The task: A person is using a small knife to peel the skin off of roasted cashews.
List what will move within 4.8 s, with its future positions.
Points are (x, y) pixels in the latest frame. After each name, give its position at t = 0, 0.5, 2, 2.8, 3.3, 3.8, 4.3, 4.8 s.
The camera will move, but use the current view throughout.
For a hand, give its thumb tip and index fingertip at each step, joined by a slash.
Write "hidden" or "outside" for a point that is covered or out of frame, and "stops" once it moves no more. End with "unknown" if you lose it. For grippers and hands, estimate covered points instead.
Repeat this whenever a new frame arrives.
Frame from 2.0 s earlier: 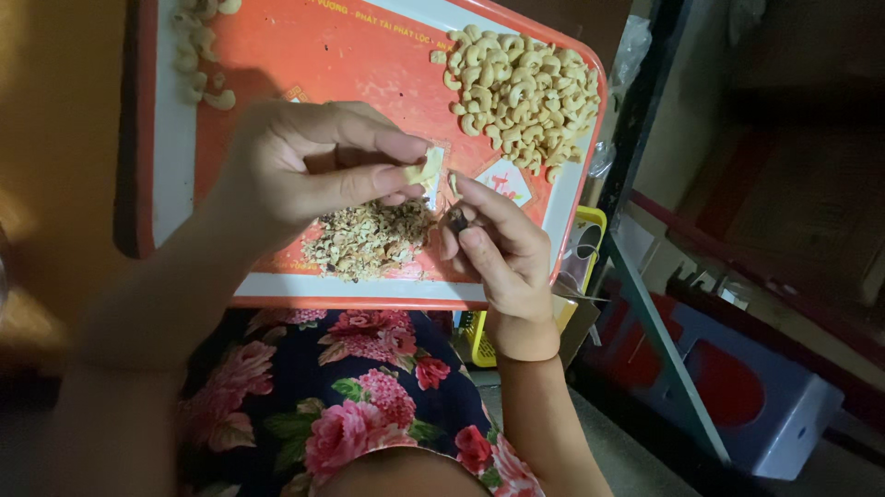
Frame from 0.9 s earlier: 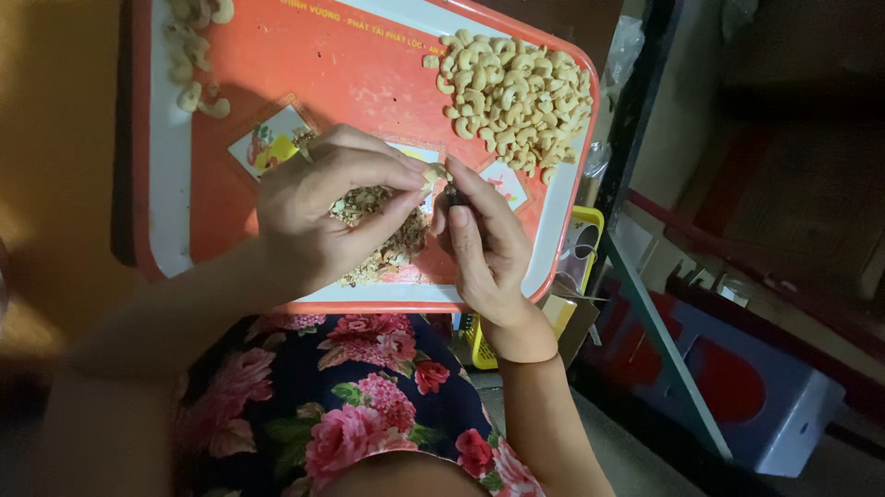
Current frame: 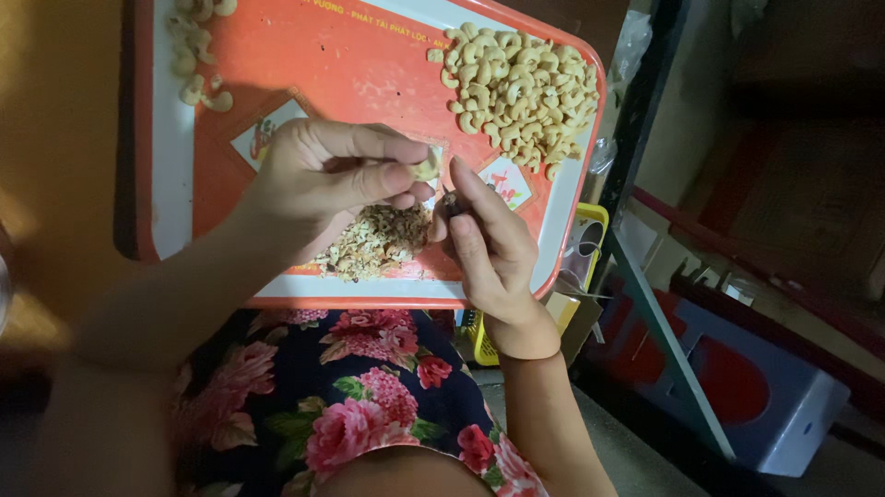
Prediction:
small black-handled knife: (451, 204) (451, 201) (447, 197) (441, 161) (426, 164) (432, 174) (417, 211) (415, 208)
left hand: (407, 186)/(421, 158) (422, 203)/(423, 172) (421, 205)/(428, 142) unknown
right hand: (460, 228)/(459, 172) (456, 219)/(454, 179) (461, 218)/(454, 169) (445, 179)/(436, 120) (436, 182)/(428, 120) (439, 193)/(440, 127) (429, 232)/(430, 171) (425, 231)/(423, 170)

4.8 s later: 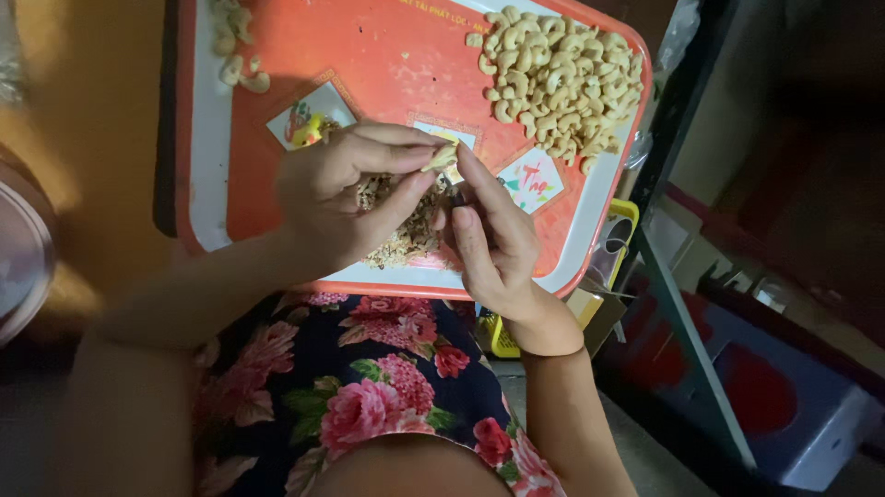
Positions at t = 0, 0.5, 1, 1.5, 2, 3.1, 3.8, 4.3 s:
small black-handled knife: (456, 197) (462, 198) (468, 188) (474, 203) (460, 195) (467, 175) (462, 170) (490, 193)
cashew nut: (441, 157) (447, 165) (456, 170) (433, 156) (442, 149) (446, 154) (445, 146) (452, 145)
left hand: (434, 176)/(423, 164) (440, 185)/(432, 184) (444, 193)/(443, 186) (414, 165)/(416, 153) (426, 162)/(424, 153) (444, 171)/(444, 181) (437, 149)/(439, 157) (437, 158)/(440, 142)
right hand: (465, 221)/(467, 159) (464, 216)/(470, 162) (477, 206)/(467, 164) (483, 210)/(469, 154) (473, 212)/(462, 152) (478, 192)/(468, 145) (474, 189)/(462, 144) (496, 197)/(476, 140)

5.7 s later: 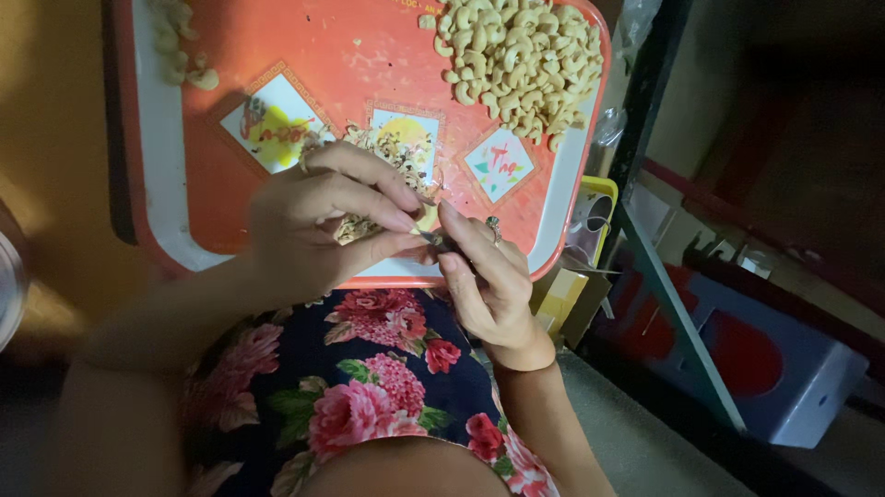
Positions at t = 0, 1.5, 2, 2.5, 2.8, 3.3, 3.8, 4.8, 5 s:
small black-handled knife: (444, 244) (428, 245) (631, 267) hidden hidden hidden hidden hidden hidden
cashew nut: (426, 217) (371, 200) (363, 208) hidden hidden hidden hidden hidden hidden
left hand: (427, 243)/(405, 228) (357, 204)/(354, 188) (355, 213)/(356, 193) (420, 224)/(427, 213) (455, 110)/(472, 98) (497, 24)/(505, 12) (497, 11)/(503, 10) (501, 34)/(506, 26) (502, 38)/(514, 25)
right hand: (447, 263)/(450, 214) (426, 258)/(410, 234) (658, 250)/(663, 237) (532, 253)/(519, 264) (555, 246)/(542, 223) (504, 263)/(497, 248) (479, 257)/(482, 238) (477, 268)/(479, 255) (473, 263)/(487, 254)

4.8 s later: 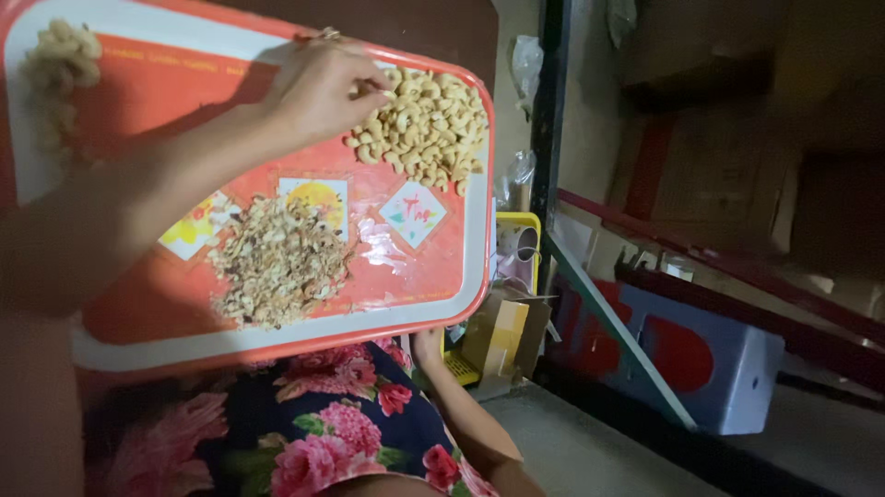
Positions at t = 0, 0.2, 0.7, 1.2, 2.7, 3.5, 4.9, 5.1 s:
small black-handled knife: hidden hidden (546, 318) (527, 278) (447, 289) (366, 272) hidden hidden
cashew nut: hidden hidden hidden hidden (255, 285) (336, 250) (343, 261) (345, 263)
left hand: (393, 98)/(397, 92) (396, 102)/(404, 90) (55, 24)/(87, 32) outside/(13, 79) (224, 276)/(273, 247) (325, 281)/(319, 238) (337, 285)/(335, 248) (339, 283)/(339, 249)
right hand: (418, 311)/(419, 298) (414, 307)/(427, 296) (543, 304)/(526, 317) (518, 269)/(526, 273) (460, 299)/(430, 292) (368, 291)/(368, 249) (380, 293)/(361, 271) (379, 295)/(365, 272)

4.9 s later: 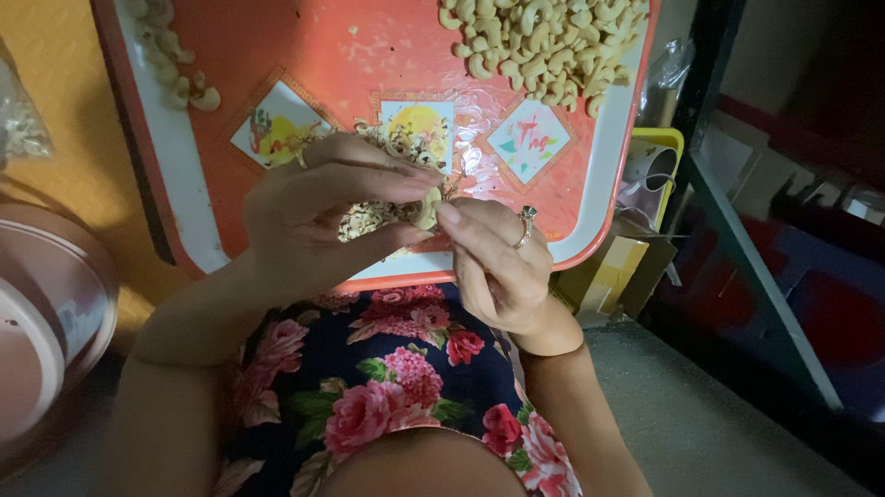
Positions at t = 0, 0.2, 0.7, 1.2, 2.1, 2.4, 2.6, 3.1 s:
small black-handled knife: hidden hidden (460, 238) (446, 222) (433, 233) (429, 231) (419, 235) hidden
cashew nut: (429, 208) (431, 211) (438, 215) (375, 167) (408, 215) (403, 218) (405, 210) (408, 203)
left hand: (422, 235)/(420, 193) (425, 233)/(425, 195) (429, 235)/(429, 196) (359, 191)/(381, 159) (406, 243)/(409, 201) (405, 242)/(404, 205) (405, 241)/(404, 199) (412, 231)/(405, 187)
right hand: (470, 240)/(449, 217) (469, 242)/(454, 217) (473, 237)/(466, 210) (452, 236)/(440, 191) (437, 254)/(448, 211) (436, 254)/(440, 212) (437, 252)/(431, 219) (437, 242)/(426, 215)

